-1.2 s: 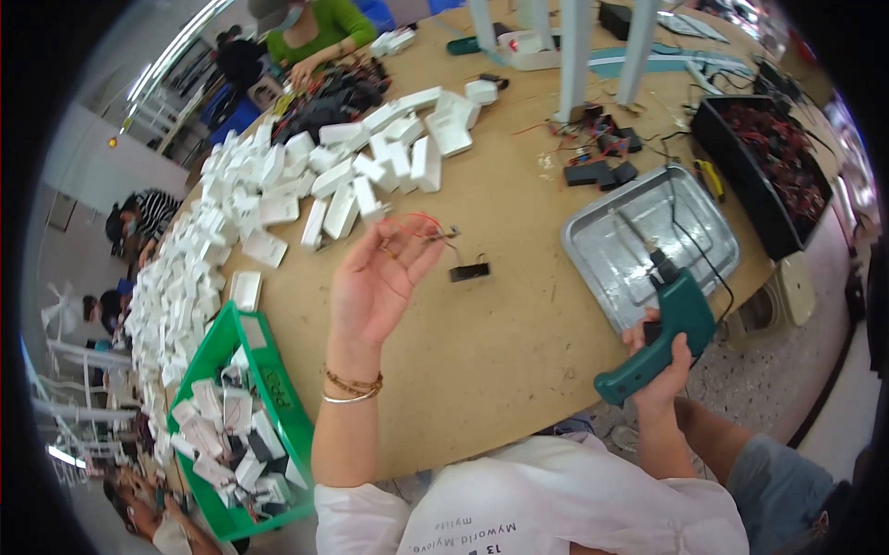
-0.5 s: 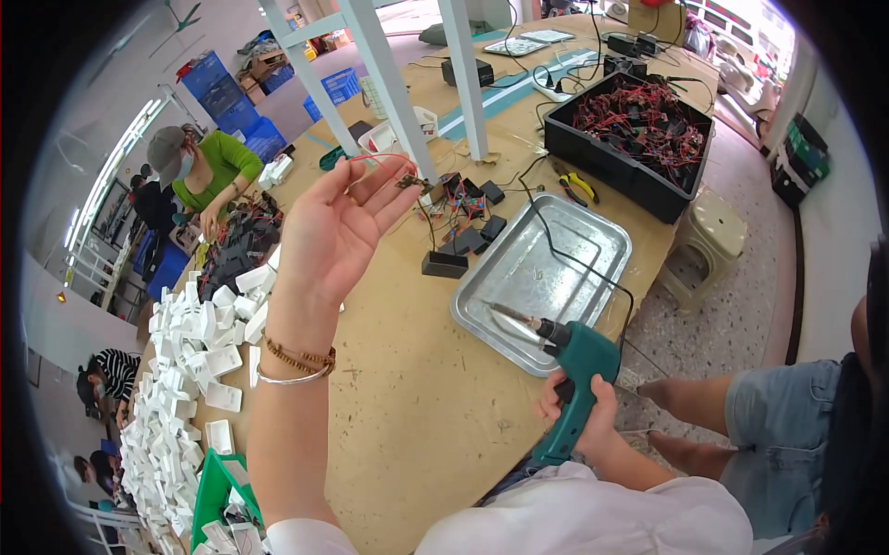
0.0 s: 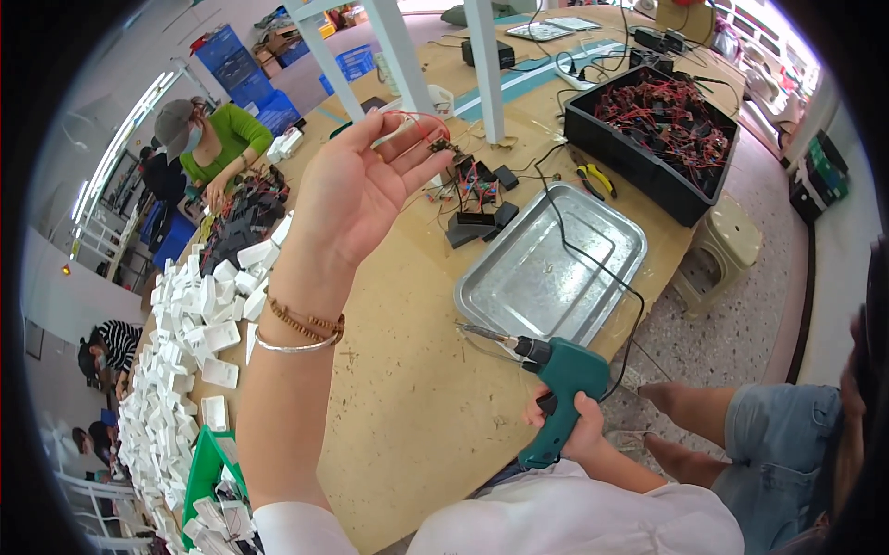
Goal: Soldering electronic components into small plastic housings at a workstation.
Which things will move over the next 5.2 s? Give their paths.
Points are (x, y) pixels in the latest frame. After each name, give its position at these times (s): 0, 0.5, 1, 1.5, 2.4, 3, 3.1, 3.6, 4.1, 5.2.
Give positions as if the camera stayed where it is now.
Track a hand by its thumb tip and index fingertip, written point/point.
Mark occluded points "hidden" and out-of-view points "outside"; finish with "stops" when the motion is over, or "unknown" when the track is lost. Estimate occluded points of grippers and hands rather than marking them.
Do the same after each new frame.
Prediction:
green soldering gun: (567, 382) (556, 381) (566, 375) (558, 366) (563, 370) (564, 370) (569, 367) (566, 372) (568, 362) (470, 423)
small circuit board with red wires and black box: (450, 166) (434, 232) (423, 280) (446, 322) (446, 322) (451, 305) (450, 301) (406, 401) (370, 485) (417, 478)
white plastic housing: (251, 341) (251, 341) (251, 341) (244, 346) (380, 420) (371, 428) stops
right hand: (586, 390)/(538, 390) (572, 391)/(527, 390) (583, 382)/(537, 383) (576, 375)/(534, 373) (581, 380)/(535, 375) (588, 380)/(536, 375) (588, 381)/(538, 373) (583, 379)/(536, 374) (588, 371)/(540, 365) (436, 468)/(431, 428)

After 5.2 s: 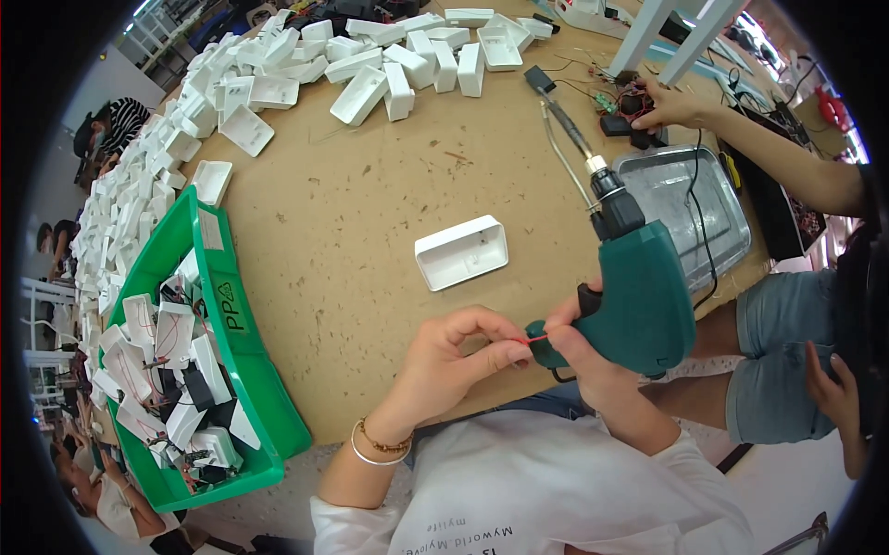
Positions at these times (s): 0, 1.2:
green soldering gun: (640, 291) (632, 354)
small circuit board with red wires and black box: (532, 341) (472, 257)
left hand: (520, 351)/(517, 340) (465, 269)/(457, 268)
right hand: (549, 337)/(578, 279) (614, 394)/(586, 348)

